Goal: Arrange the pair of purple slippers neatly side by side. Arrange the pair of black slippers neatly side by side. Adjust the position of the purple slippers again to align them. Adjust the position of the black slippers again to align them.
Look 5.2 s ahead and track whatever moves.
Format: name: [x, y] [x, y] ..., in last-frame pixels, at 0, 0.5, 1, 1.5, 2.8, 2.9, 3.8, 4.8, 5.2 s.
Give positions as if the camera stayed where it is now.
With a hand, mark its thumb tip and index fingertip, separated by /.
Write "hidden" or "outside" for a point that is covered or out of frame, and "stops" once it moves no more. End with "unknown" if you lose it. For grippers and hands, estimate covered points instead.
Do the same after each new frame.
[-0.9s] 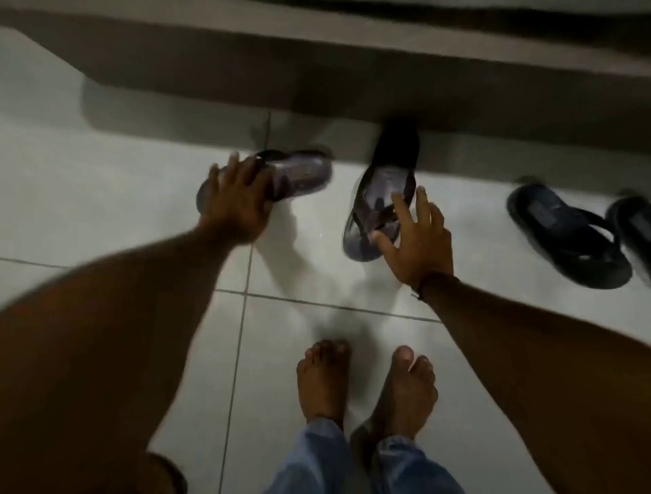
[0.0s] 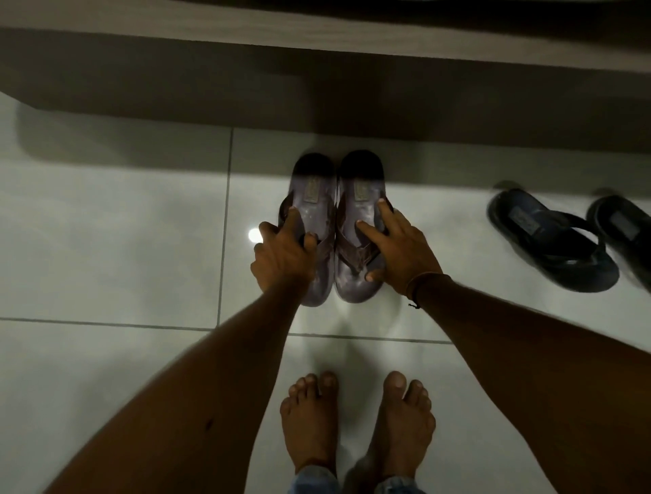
purple slipper: [309, 229] [307, 228] [307, 228] [307, 228] [307, 228] [307, 228] [308, 252] stops
purple slipper: [360, 226] [365, 224] [365, 224] [365, 224] [365, 224] [365, 224] [357, 252] [363, 250] [363, 250]
black slipper: [552, 240] [552, 240] [551, 238] [561, 229] [569, 240] stops
black slipper: [629, 234] [629, 234] [646, 248] [624, 237] [618, 235] stops
left hand: [312, 233]/[292, 214] [413, 249]/[381, 209] [640, 279]/[573, 216] [580, 287]/[602, 207] [357, 303]/[316, 216] [318, 289]/[278, 199] [308, 306]/[305, 224] [490, 288]/[489, 192] [583, 296]/[585, 208]
right hand: [362, 276]/[362, 219] [465, 313]/[479, 238] outside [637, 289]/outside [399, 301]/[412, 227] [365, 293]/[383, 216] [367, 308]/[365, 237] [582, 326]/[614, 245] outside

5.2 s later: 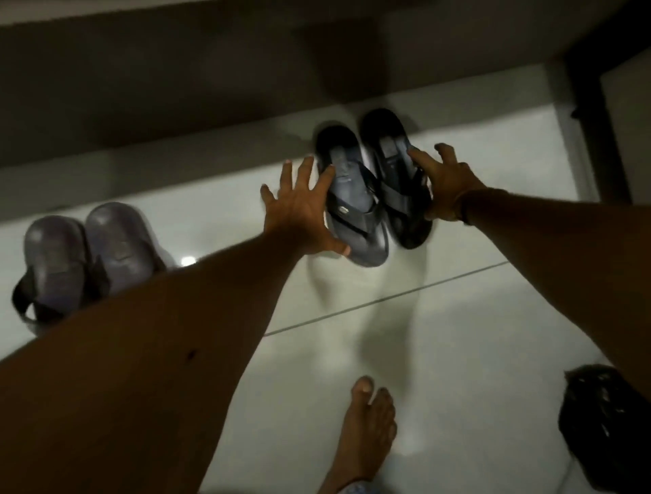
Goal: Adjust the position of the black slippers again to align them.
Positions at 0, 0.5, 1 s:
black slipper: [351, 196] [349, 200] [350, 229]
black slipper: [397, 178] [393, 183] [395, 220]
left hand: [351, 250]/[330, 163] [362, 256]/[346, 179] [361, 285]/[346, 207]
right hand: [428, 220]/[410, 151] [423, 229]/[406, 162] [422, 268]/[411, 200]

